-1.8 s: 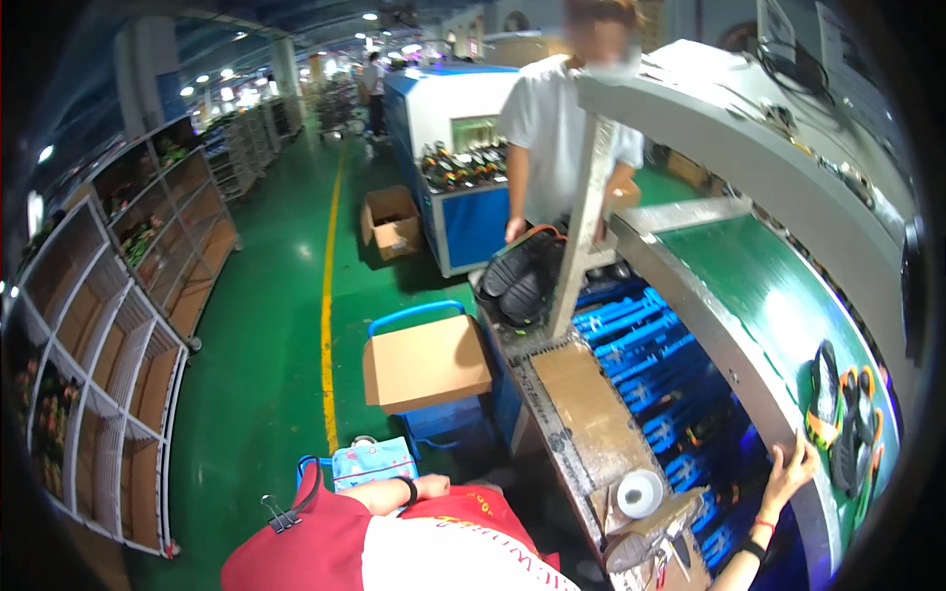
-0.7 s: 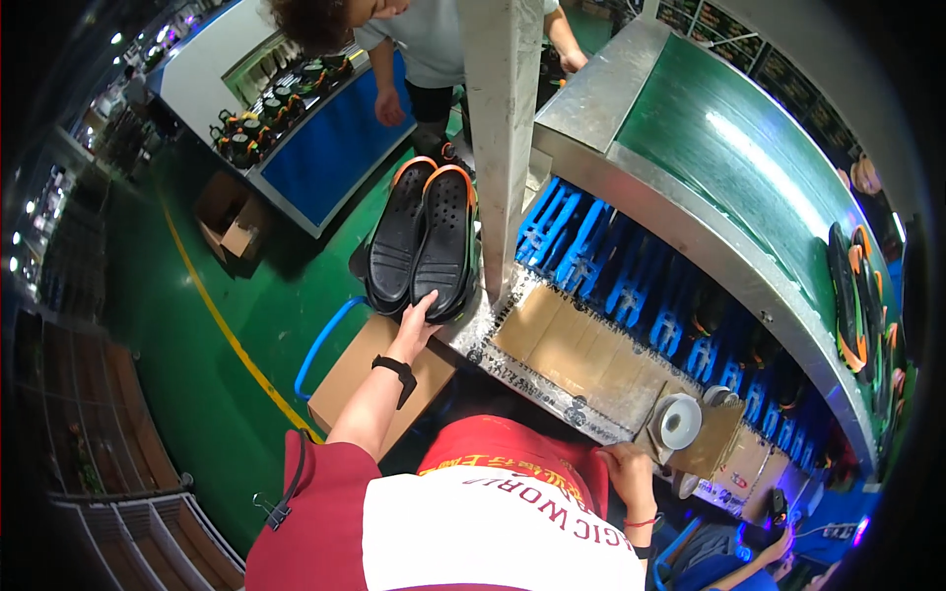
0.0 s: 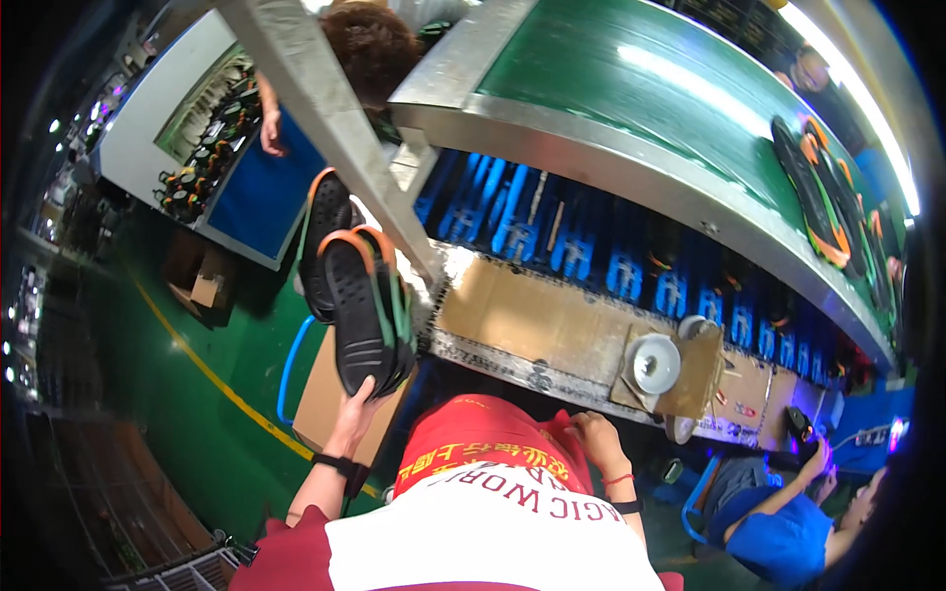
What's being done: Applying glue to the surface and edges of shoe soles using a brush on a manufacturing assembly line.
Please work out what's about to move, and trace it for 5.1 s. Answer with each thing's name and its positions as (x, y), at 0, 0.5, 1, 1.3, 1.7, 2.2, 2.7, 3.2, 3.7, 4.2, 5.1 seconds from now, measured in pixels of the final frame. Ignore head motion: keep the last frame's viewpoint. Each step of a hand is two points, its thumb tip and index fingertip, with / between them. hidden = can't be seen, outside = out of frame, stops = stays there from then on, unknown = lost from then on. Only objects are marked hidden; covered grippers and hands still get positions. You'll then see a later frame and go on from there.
black sole with orange and green trim: (359, 310) (500, 324) (580, 321) (591, 324) (594, 329) (603, 336) (565, 306) (568, 298) (557, 383) (553, 407) (531, 399)
black sole with orange and green trim: (389, 303) (608, 345) (664, 341) (665, 346) (661, 308) stops
black sole with orange and green trim: (405, 318) (544, 346) hidden hidden hidden hidden hidden hidden hidden hidden hidden
small white-tipped glue brush: hidden (712, 392) (712, 392) (709, 385) (736, 380) (650, 368) (649, 367) (675, 368) (670, 380) (659, 388) (659, 379)
left hand: (371, 380)/(373, 362) (483, 403)/(485, 383) (546, 378)/(545, 362) (540, 378)/(537, 338) (536, 369)/(545, 347) (557, 358)/(576, 361) (561, 409)/(577, 352) (588, 401)/(603, 359) (632, 328)/(632, 298) (600, 301)/(634, 305) (617, 310)/(625, 305)
right hand: (568, 429)/(573, 424) (611, 460)/(613, 457) (696, 430)/(695, 432) (700, 392)/(709, 389) (727, 392)/(733, 389) (643, 369)/(648, 371) (640, 369)/(646, 370) (669, 378)/(674, 372) (653, 389)/(663, 383) (651, 395)/(654, 391) (656, 382)/(658, 376)

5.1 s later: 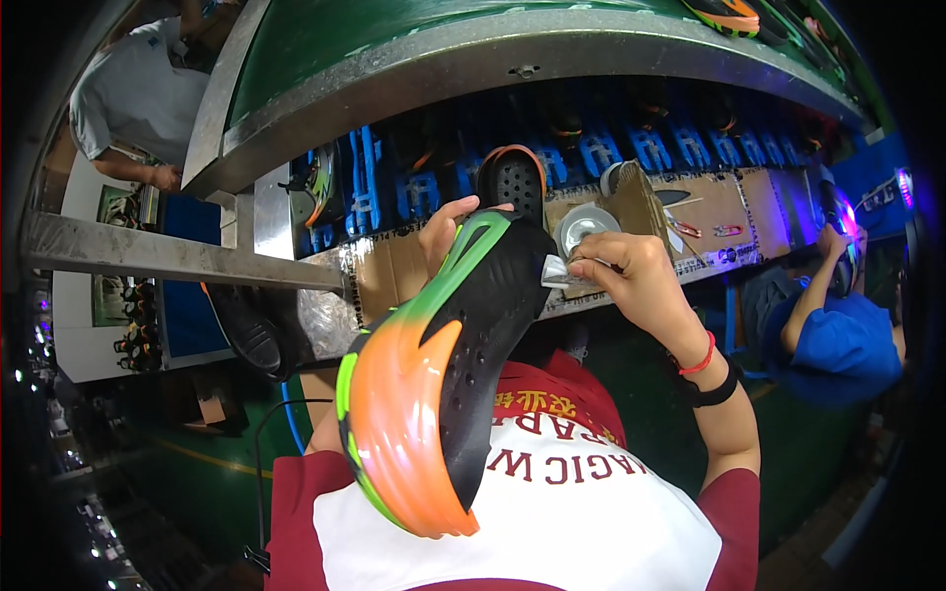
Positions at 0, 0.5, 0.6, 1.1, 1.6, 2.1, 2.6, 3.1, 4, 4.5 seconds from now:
black sole with orange and green trim: (443, 362) (396, 276) (416, 193) (502, 186) (499, 191) (505, 184) outside outside stops
black sole with orange and green trim: (245, 327) (245, 327) (245, 327) (245, 327) (245, 327) (245, 327) (245, 327) (245, 327) (254, 316) (341, 383)
black sole with orange and green trim: hidden hidden hidden hidden hidden hidden hidden hidden (271, 323) (353, 344)
small white-tipped glue brush: (559, 272) (574, 252) (583, 238) (558, 235) (549, 233) (561, 243) (687, 240) (577, 274) (513, 293) (515, 293)
left hand: (478, 219)/(492, 206) (521, 326)/(505, 226) (523, 337)/(510, 235) (522, 327)/(464, 176) (512, 332)/(461, 184) (514, 314)/(469, 178) outside (270, 292)/(235, 303) (290, 346)/(288, 344) (374, 425)/(363, 407)
right hand: (580, 266)/(580, 258) (596, 255)/(599, 245) (609, 247)/(612, 234) (586, 238)/(589, 223) (574, 237)/(580, 224) (591, 243)/(594, 232) (707, 251)/(705, 250) (597, 274)/(594, 265) (527, 286)/(526, 281) (528, 286)/(529, 284)

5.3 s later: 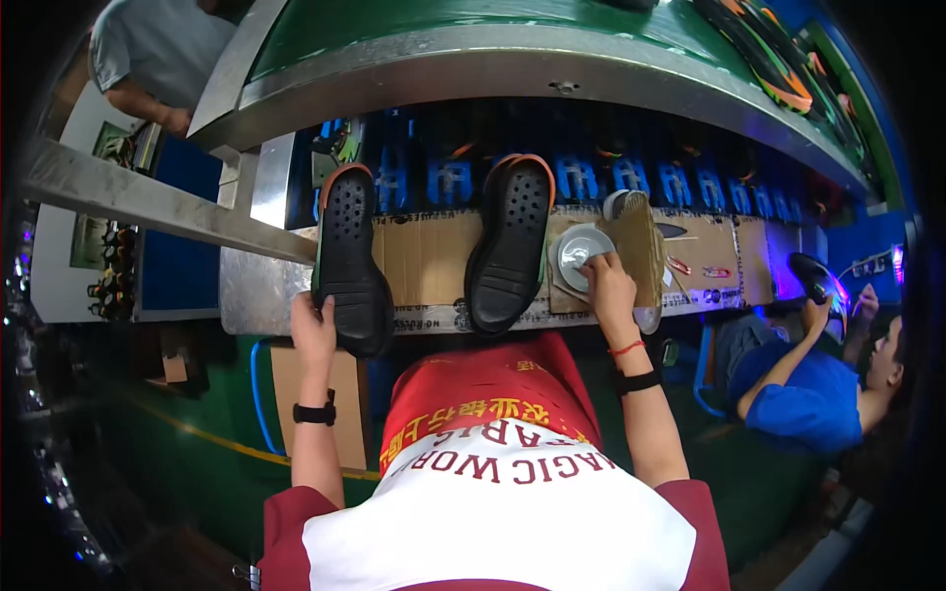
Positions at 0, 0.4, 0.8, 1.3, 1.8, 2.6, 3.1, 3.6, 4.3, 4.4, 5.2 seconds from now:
black sole with orange and green trim: (349, 254) (353, 265) (386, 266) (411, 210) (412, 193) (437, 190) (439, 200) (454, 208) (367, 266) (380, 361) (426, 402)
black sole with orange and green trim: (352, 303) (375, 270) stops
small white-tipped glue brush: (582, 263) (582, 258) (581, 263) (546, 294) (540, 296) (542, 308) (543, 291) (538, 274) (557, 260) (545, 285) (523, 309)
left hand: (330, 300)/(314, 296) (301, 287)/(352, 276) (354, 314)/(393, 287) (496, 372)/(481, 297) (509, 377)/(487, 316) (511, 369)/(480, 336) (505, 379)/(457, 230) (514, 382)/(436, 211) (495, 364)/(503, 257) (417, 289)/(472, 233) (387, 283)/(461, 249)
right hand: (585, 269)/(592, 269) (577, 267)/(583, 267) (586, 271)/(591, 270) (570, 301)/(574, 288) (562, 297)/(565, 281) (565, 302)/(565, 290) (564, 294)/(568, 282) (561, 280)/(569, 267) (586, 264)/(591, 255) (573, 280)/(577, 271) (549, 304)/(550, 294)

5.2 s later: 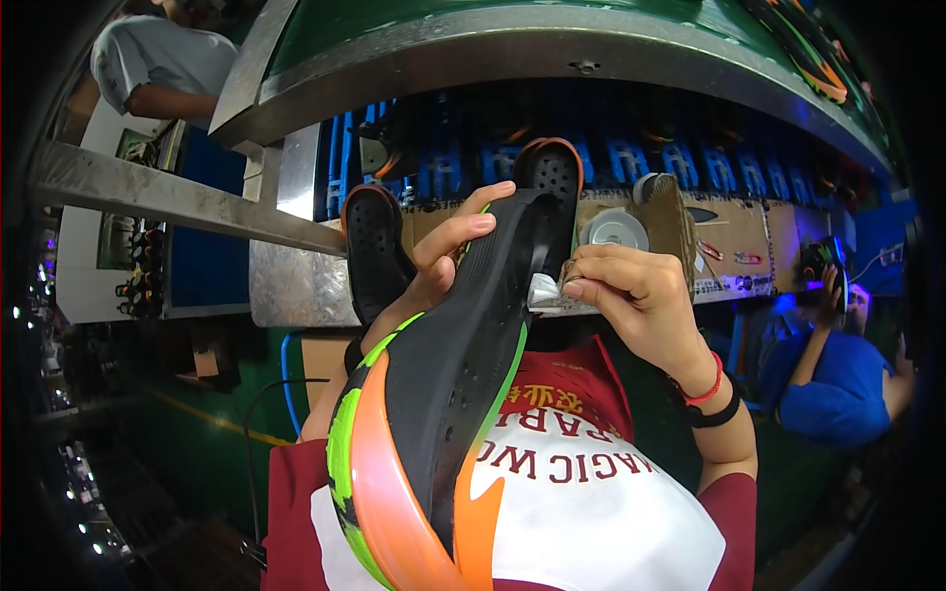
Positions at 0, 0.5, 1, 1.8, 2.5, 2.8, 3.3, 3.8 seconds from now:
black sole with orange and green trim: (443, 384) (453, 383) (505, 339) outside stops
black sole with orange and green trim: (551, 174) (551, 174) (551, 174) (551, 174) (546, 229) (541, 225) (546, 227) (445, 322)
small white-tipped glue brush: (548, 291) (549, 306) (582, 305) (690, 281) (607, 251) (604, 246) (609, 250) (584, 268)
left hand: (408, 265)/(483, 229) (516, 264)/(479, 218) (505, 242)/(521, 191) (609, 120)/(633, 126) (507, 258)/(497, 256) (492, 235)/(500, 232) (511, 283)/(533, 244) (541, 260)/(518, 218)
right hand: (575, 286)/(576, 275) (574, 295)/(574, 284) (614, 294)/(614, 284) (705, 287)/(705, 278) (610, 258)/(615, 257) (606, 257)/(612, 256) (613, 256)/(617, 254) (600, 280)/(607, 270)

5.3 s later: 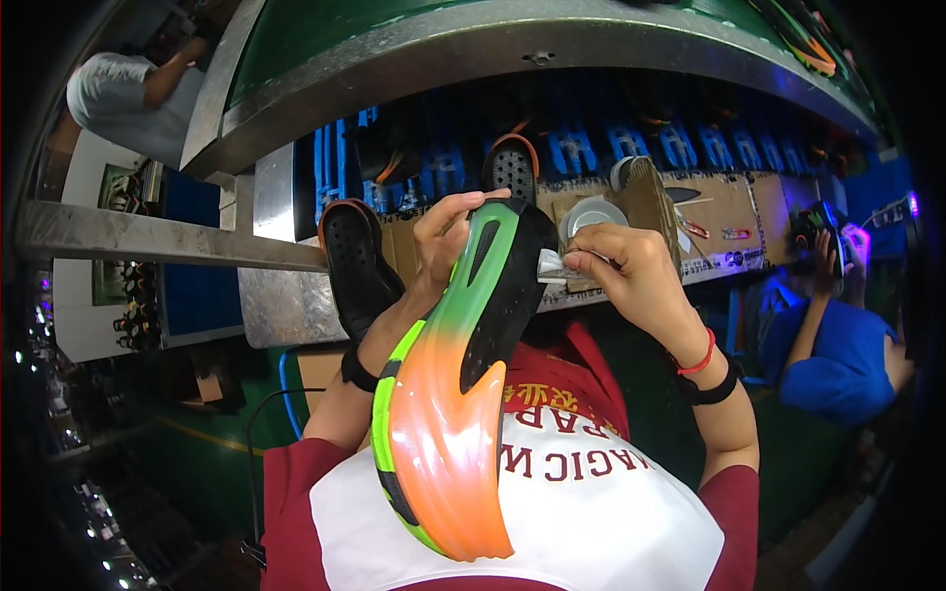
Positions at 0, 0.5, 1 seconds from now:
black sole with orange and green trim: (458, 369) (419, 355) (407, 240)
small white-tipped glue brush: (554, 264) (568, 243) (584, 229)
left hand: (439, 236)/(470, 204) (456, 230)/(475, 194) (513, 318)/(509, 240)
right hand: (576, 258)/(577, 247) (588, 245)/(592, 233) (605, 235)/(611, 225)

